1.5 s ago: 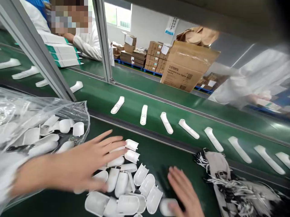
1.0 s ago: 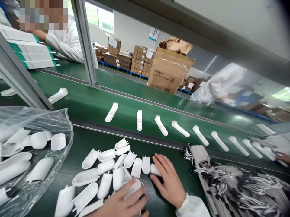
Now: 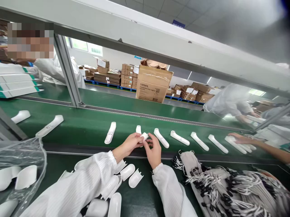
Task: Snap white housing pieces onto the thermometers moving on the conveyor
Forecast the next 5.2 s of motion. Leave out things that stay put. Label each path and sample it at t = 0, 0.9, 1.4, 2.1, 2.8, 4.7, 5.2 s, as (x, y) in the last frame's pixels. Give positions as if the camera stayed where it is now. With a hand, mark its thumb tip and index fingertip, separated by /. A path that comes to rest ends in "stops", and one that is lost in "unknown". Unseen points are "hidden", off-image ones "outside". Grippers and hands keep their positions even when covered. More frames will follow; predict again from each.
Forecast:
white thermometer: (138, 130) (151, 134) (154, 135) (154, 135) (154, 135) hidden hidden
white thermometer: (110, 133) (110, 133) (130, 134) (139, 136) (149, 138) hidden hidden
white plastic housing cover: (145, 137) (151, 139) hidden hidden hidden hidden hidden
white plastic housing cover: (135, 178) (135, 178) (139, 171) (140, 139) (149, 143) hidden hidden
left hand: (147, 137)/(145, 138) (150, 129)/(149, 122) (132, 126)/(131, 126) (139, 127)/(138, 126) (147, 133)/(144, 128) unknown
right hand: (145, 141)/(148, 134) (151, 141)/(151, 137) (144, 165)/(145, 159) (140, 140)/(140, 135) (150, 145)/(151, 141) outside unknown

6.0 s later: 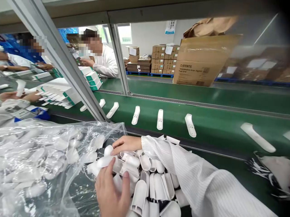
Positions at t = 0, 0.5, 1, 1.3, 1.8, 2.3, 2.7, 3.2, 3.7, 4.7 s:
white thermometer: (191, 125) (191, 125) (191, 125) (191, 125) (205, 128) (281, 129) stops
white thermometer: (160, 119) (160, 119) (160, 119) (160, 119) (160, 119) (160, 119) (185, 125) (205, 124) outside outside
white thermometer: (135, 115) (135, 115) (135, 115) (135, 115) (135, 115) (135, 115) (135, 115) (135, 115) (200, 125) (215, 125)
white plastic housing cover: hidden (166, 140) (238, 147) (234, 143) (221, 136) hidden hidden hidden hidden hidden
white plastic housing cover: hidden hidden (221, 163) (221, 163) (221, 163) (221, 163) (223, 128) (210, 130) hidden hidden
white plastic housing cover: hidden hidden hidden hidden (206, 148) (206, 148) (206, 148) (206, 148) (205, 145) (203, 131)
bunch of white housing covers: (129, 169) (166, 170) (183, 172) (183, 172) hidden hidden hidden hidden hidden hidden
left hand: (125, 173)/(115, 159) (165, 184)/(167, 173) unknown
right hand: (111, 157)/(114, 157) (166, 136)/(170, 141) (241, 148)/(238, 142) (235, 146)/(230, 138) (220, 139)/(217, 133) (224, 151)/(218, 143) (228, 132)/(219, 125) (210, 135)/(206, 130) (207, 143)/(205, 142) (204, 134)/(201, 129)

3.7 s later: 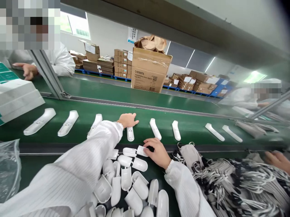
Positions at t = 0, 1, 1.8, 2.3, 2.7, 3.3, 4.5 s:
white thermometer: (130, 132) (144, 130) (151, 129) stops
white thermometer: (95, 125) (95, 125) (120, 131) (126, 130) (133, 129) stops
white thermometer: (68, 123) (68, 123) (68, 123) (68, 123) (111, 129) (118, 130) (160, 130)
white thermometer: (40, 122) (40, 122) (40, 122) (40, 122) (40, 122) (40, 122) (140, 128)
white plastic housing cover: (143, 151) (145, 135) hidden hidden hidden hidden hidden
white plastic housing cover: hidden hidden (133, 128) (131, 135) hidden hidden hidden
white plastic housing cover: hidden hidden (140, 166) (140, 166) (141, 169) (123, 135) hidden
left hand: (139, 118)/(135, 117) (148, 120)/(143, 119) (128, 118)/(126, 119) (135, 118)/(133, 118) (122, 115)/(119, 115) (126, 117)/(124, 118) (141, 118)/(139, 118)
right hand: (145, 147)/(143, 147) (146, 138)/(144, 133) (135, 131)/(131, 125) (130, 139)/(129, 133) (145, 164)/(143, 164) (124, 139)/(122, 131) (142, 137)/(142, 131)

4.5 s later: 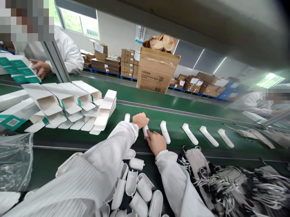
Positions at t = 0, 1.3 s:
white thermometer: (146, 130) (184, 135)
left hand: (146, 119)/(144, 118) (151, 123)/(149, 123)
right hand: (146, 138)/(147, 132) (155, 164)/(154, 159)

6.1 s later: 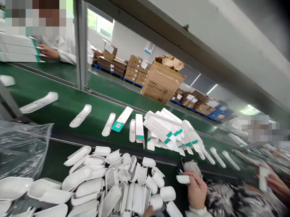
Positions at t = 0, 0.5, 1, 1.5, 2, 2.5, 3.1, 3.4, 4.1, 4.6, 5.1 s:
white thermometer: (132, 130) (132, 130) (132, 130) (152, 137) (158, 139) (167, 141) (175, 140) (199, 145) stops
white thermometer: (109, 124) (109, 124) (109, 124) (109, 124) (109, 124) (109, 124) (109, 124) (109, 124) (154, 140) (162, 140) (170, 141)
white thermometer: (81, 116) (81, 116) (81, 116) (81, 116) (81, 116) (81, 116) (81, 116) (81, 116) (81, 116) (81, 116) (109, 124)
white plastic housing cover: (183, 179) (172, 174) (170, 166) (153, 143) (157, 143) (164, 144) hidden hidden hidden hidden hidden
white plastic housing cover: (149, 162) (149, 162) (149, 162) (149, 162) (149, 162) (149, 162) (149, 162) (149, 162) (164, 149) (165, 146) (167, 145)
white and teal product box: (122, 119) (122, 119) (122, 119) (122, 119) (122, 119) (122, 119) (122, 119) (161, 131) (215, 145) stops
right hand: (187, 174)/(183, 174) (180, 167)/(177, 166) (170, 168)/(167, 157) (153, 146)/(154, 145) (157, 148)/(158, 142) (163, 148)/(165, 148) (168, 144)/(168, 143) (162, 150)/(160, 151) (169, 150)/(165, 142) (166, 148)/(163, 141) (168, 148)/(166, 141)

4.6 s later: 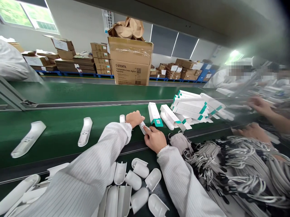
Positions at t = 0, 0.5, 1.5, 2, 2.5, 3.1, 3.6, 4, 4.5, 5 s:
white thermometer: (143, 127) (149, 127) (174, 122) stops
white thermometer: (122, 119) (132, 122) (146, 126) (150, 126) (153, 123) (167, 121) stops
white thermometer: (85, 132) (85, 132) (85, 132) (85, 132) (117, 129) (139, 127) (143, 125) (149, 123) (153, 123) (153, 123)
white thermometer: (29, 139) (29, 139) (29, 139) (29, 139) (29, 139) (29, 139) (29, 139) (29, 139) (122, 127) (122, 130)
white plastic housing cover: hidden hidden (148, 129) (152, 129) (155, 126) hidden hidden hidden hidden hidden
white plastic housing cover: hidden hidden (138, 165) (138, 165) (138, 165) (138, 160) (147, 132) (150, 127) hidden hidden
white plastic housing cover: hidden hidden hidden hidden hidden hidden (148, 172) (148, 172) (147, 163) (136, 133)
left hand: (142, 117)/(138, 117) (147, 116)/(143, 115) (145, 115)/(140, 115) (150, 115)/(146, 114) (154, 116)/(149, 113) (139, 115)/(137, 115) (145, 115)/(142, 115) (147, 115)/(143, 112) (126, 115)/(124, 117) (132, 115)/(130, 116)
right hand: (147, 134)/(143, 128) (150, 132)/(148, 126) (151, 133)/(147, 128) (153, 132)/(152, 126) (155, 130)/(154, 126) (140, 154)/(134, 156) (147, 135)/(143, 130) (149, 132)/(148, 125) (147, 168)/(141, 157) (133, 135)/(135, 131)

